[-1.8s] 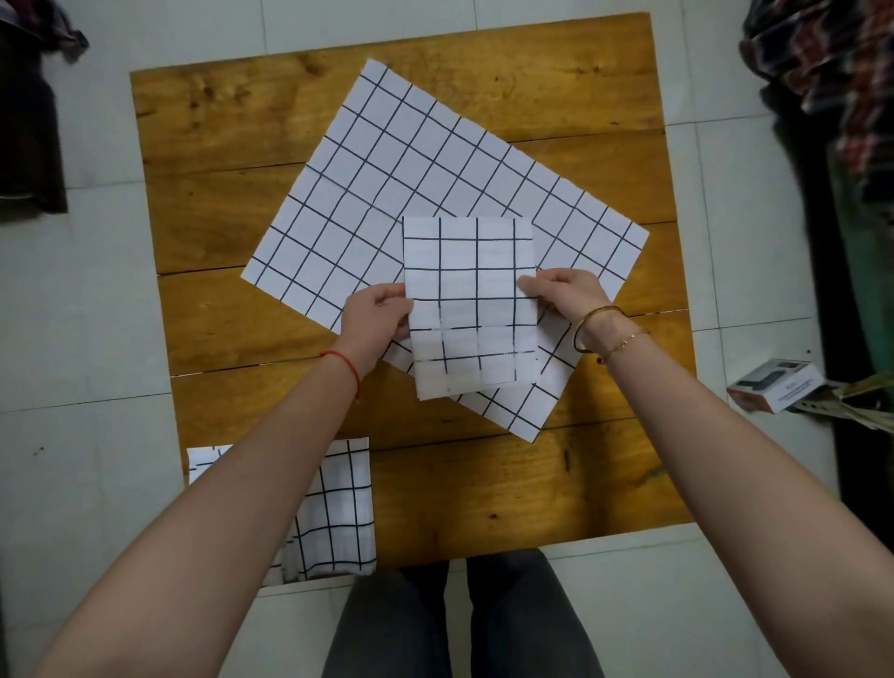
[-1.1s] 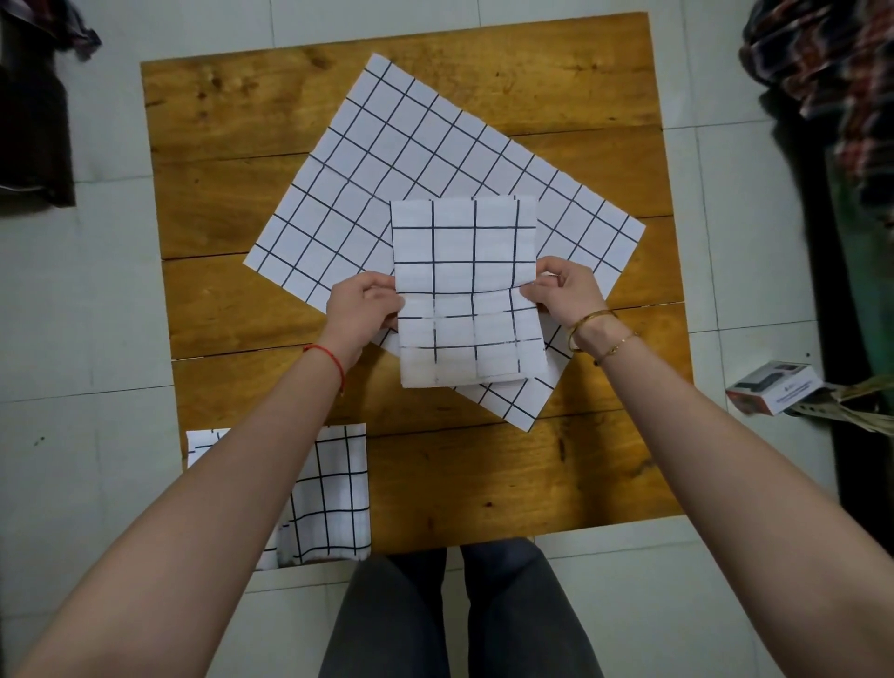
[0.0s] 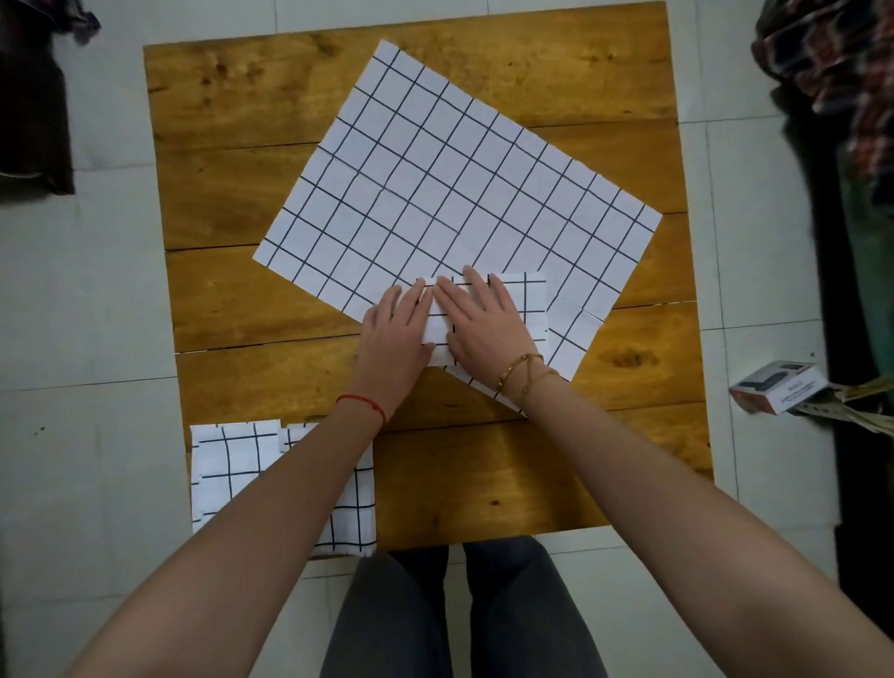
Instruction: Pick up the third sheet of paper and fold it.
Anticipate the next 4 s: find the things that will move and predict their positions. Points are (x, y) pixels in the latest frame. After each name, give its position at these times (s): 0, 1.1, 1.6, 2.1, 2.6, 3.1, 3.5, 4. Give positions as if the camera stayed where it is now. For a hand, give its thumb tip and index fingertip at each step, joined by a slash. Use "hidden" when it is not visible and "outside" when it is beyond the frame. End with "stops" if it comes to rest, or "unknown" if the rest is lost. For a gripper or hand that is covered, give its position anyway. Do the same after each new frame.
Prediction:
white grid-patterned sheet: (482, 319) (482, 318) (483, 319) (482, 319) (484, 323) (443, 384) (418, 459) (420, 478)
left hand: (426, 347)/(423, 293) (407, 402)/(423, 356) (397, 412)/(421, 360) (432, 348)/(411, 344) (435, 346)/(425, 344) (382, 367)/(380, 341) (361, 427)/(374, 409) (365, 431)/(379, 422)
right hand: (453, 332)/(445, 287) (457, 398)/(451, 360) (540, 400)/(534, 364) (518, 268)/(514, 263) (508, 278)/(504, 275) (486, 378)/(487, 366) (456, 472)/(461, 477) (455, 492)/(460, 495)

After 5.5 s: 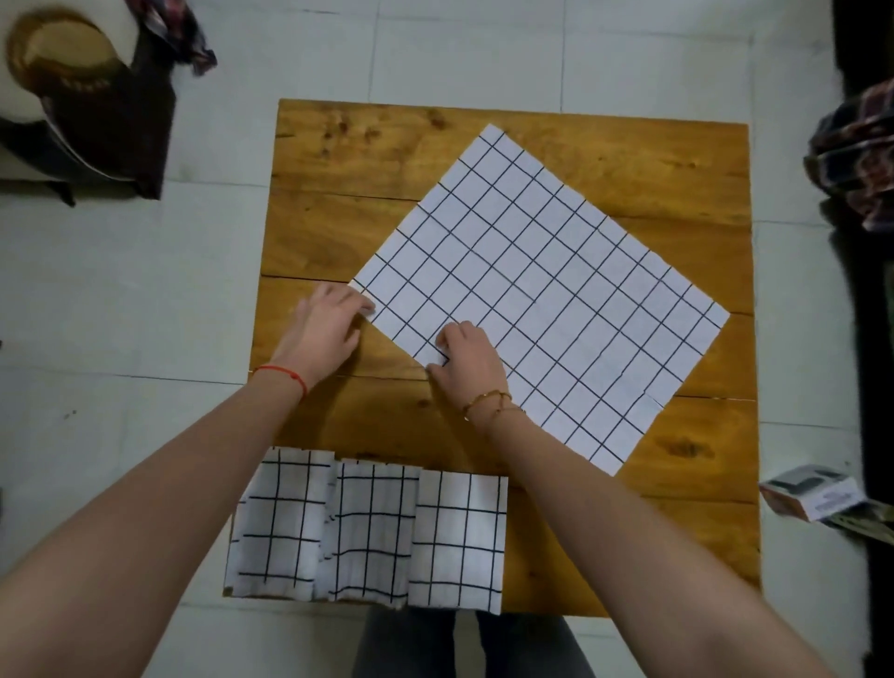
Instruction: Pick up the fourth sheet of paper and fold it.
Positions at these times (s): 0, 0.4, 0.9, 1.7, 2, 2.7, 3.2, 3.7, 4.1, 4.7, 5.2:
white grid-patterned sheet: (541, 298) (544, 302) (578, 300) (660, 336) (632, 356) (697, 237) (703, 165) (762, 186) (760, 260) (583, 309) (529, 320)
left hand: (356, 323)/(372, 301) (364, 332)/(372, 308) (411, 322)/(413, 320) (531, 344)/(535, 316) (555, 282)/(548, 273) unknown
right hand: (433, 361)/(440, 342) (449, 352)/(445, 355) (517, 367)/(522, 361) (568, 337)/(574, 340) (770, 304)/(781, 316) unknown

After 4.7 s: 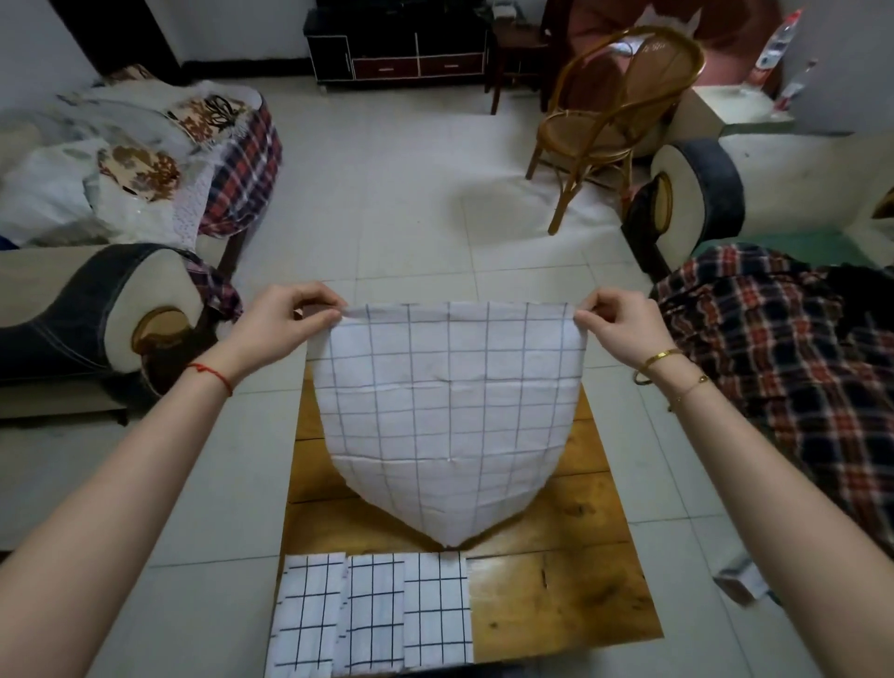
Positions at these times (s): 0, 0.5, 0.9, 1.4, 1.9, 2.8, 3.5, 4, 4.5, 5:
white grid-patterned sheet: (450, 412) (444, 418) (441, 426) (445, 430) (446, 447) (456, 447) (453, 437) (448, 428) stops
left hand: (338, 315)/(346, 308) (351, 332)/(363, 324) (357, 370)/(370, 364) (369, 455)/(384, 454) (377, 468)/(392, 464) (374, 403)/(368, 409) (384, 403)/(379, 410) (378, 397)/(370, 391) (398, 425)/(394, 395) (396, 426)/(392, 393)
right hand: (579, 312)/(580, 317) (538, 325)/(537, 328) (538, 364)/(532, 366) (538, 432)/(524, 435) (520, 456)/(509, 454) (516, 393)/(514, 399) (516, 387)/(514, 390) (503, 390)/(517, 384) (449, 409)/(457, 390) (407, 421)/(403, 397)

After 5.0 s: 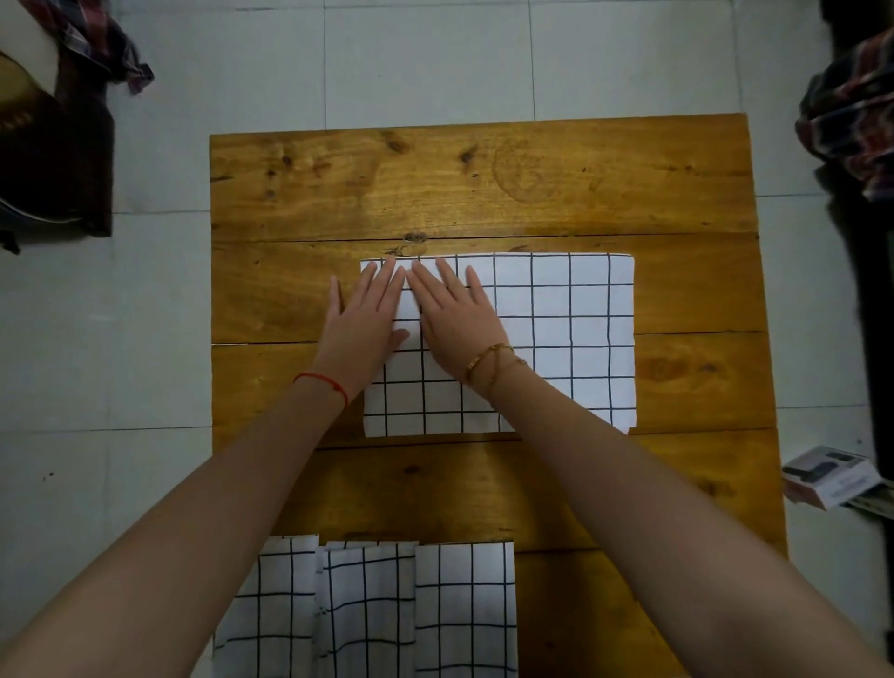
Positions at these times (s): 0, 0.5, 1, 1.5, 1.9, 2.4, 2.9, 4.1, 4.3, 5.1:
white grid-patterned sheet: (497, 344) (497, 345) (497, 346) (500, 347) (490, 356) (503, 372) (517, 371) stops
left hand: (405, 326)/(396, 263) (404, 327)/(397, 265) (389, 352)/(355, 343) (404, 351)/(374, 356) (397, 359)/(385, 344) (494, 383)/(479, 319) (548, 414)/(538, 356) (460, 355)/(461, 287) (459, 354)/(462, 288) (437, 487)/(446, 440)
right hand: (425, 319)/(417, 271) (605, 300)/(617, 258) (536, 337)/(537, 289) (510, 370)/(502, 316) (495, 382)/(495, 326) (479, 398)/(468, 352) (562, 360)/(575, 385) (545, 338)/(549, 292) (565, 331)/(575, 289) (509, 368)/(493, 315)

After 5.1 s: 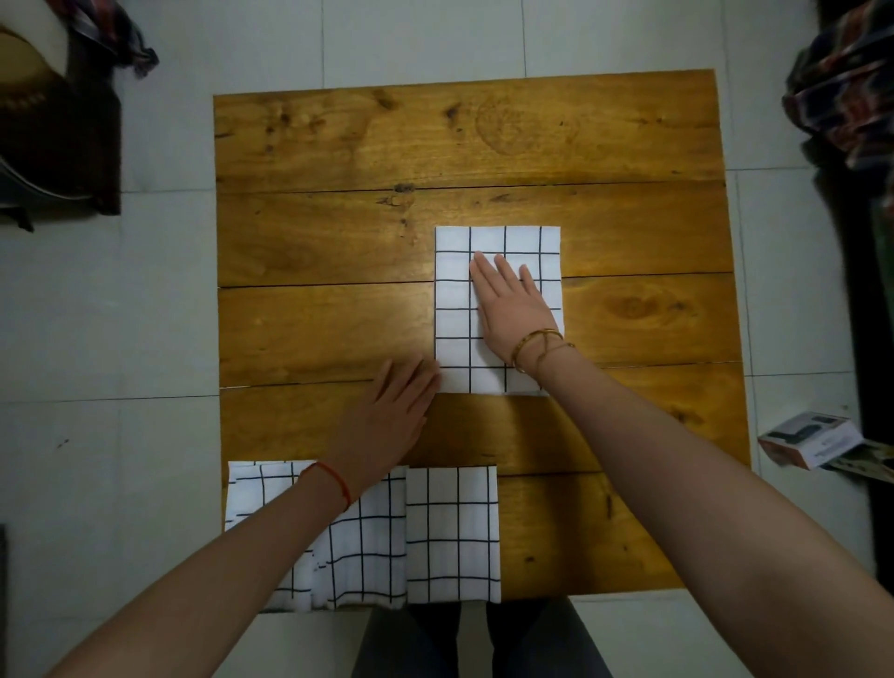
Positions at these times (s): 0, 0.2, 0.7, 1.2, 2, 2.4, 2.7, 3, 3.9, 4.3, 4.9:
white grid-patterned sheet: (499, 309) (499, 311) (500, 309) (501, 310) (489, 308) (483, 301) (495, 304) (496, 331) (494, 348) stops
left hand: (425, 413)/(434, 372) (427, 411)/(435, 386) (442, 318)/(431, 310) (447, 312)/(429, 296) (434, 317)/(414, 282) (418, 298)/(412, 263) (426, 291)/(422, 288) (431, 306)/(420, 300) (443, 374)/(436, 316) (442, 376)/(437, 319) (427, 432)/(434, 387)
right hand: (492, 306)/(476, 257) (494, 291)/(488, 249) (562, 312)/(565, 311) (553, 308)/(561, 305) (544, 308)/(550, 311) (552, 282)/(555, 288) (569, 272)/(581, 280) (565, 295)/(572, 290) (462, 351)/(453, 310) (535, 349)/(539, 310) (472, 421)/(464, 379)

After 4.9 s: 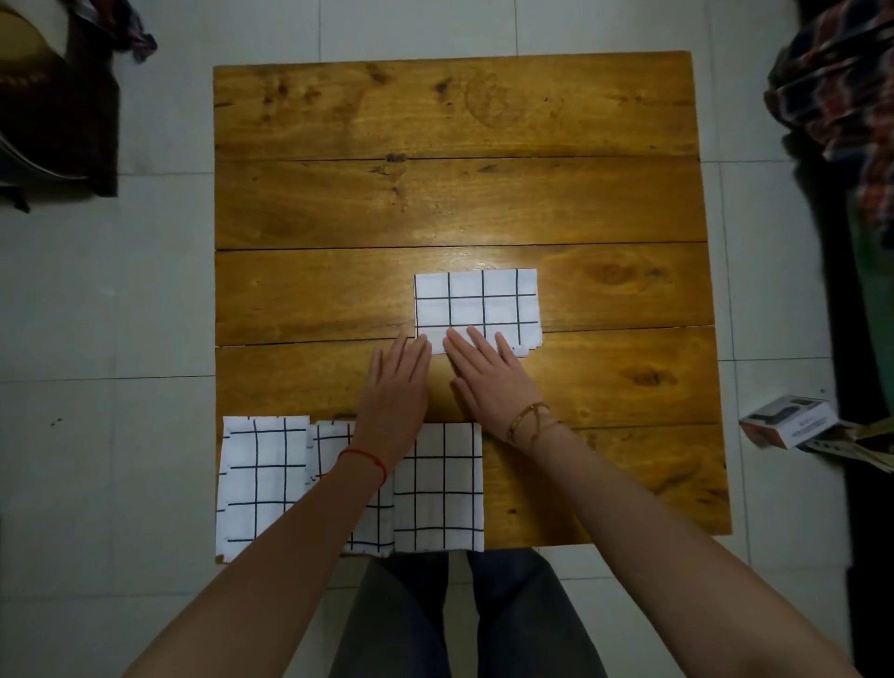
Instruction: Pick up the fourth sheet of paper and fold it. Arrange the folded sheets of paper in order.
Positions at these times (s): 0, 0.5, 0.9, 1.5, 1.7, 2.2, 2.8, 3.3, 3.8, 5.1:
white grid-patterned sheet: (478, 310) (478, 312) (477, 312) (478, 305) (484, 316) (512, 448) (517, 504) stops
left hand: (415, 390)/(422, 347) (407, 387)/(421, 343) (433, 343)/(408, 337) (428, 322)/(417, 314) (435, 309)/(413, 297) (473, 449)/(464, 417) (494, 525)/(474, 471) (485, 537)/(474, 485) (484, 533)/(482, 480) (352, 539)/(349, 485)
right hand: (457, 376)/(451, 340) (536, 370)/(530, 344) (518, 267)/(515, 259) (516, 284)/(513, 281) (529, 306)/(530, 299) (552, 453)/(554, 449) (558, 504)/(562, 508) (568, 505)/(570, 475) (558, 509)/(564, 471) (445, 520)/(442, 494)

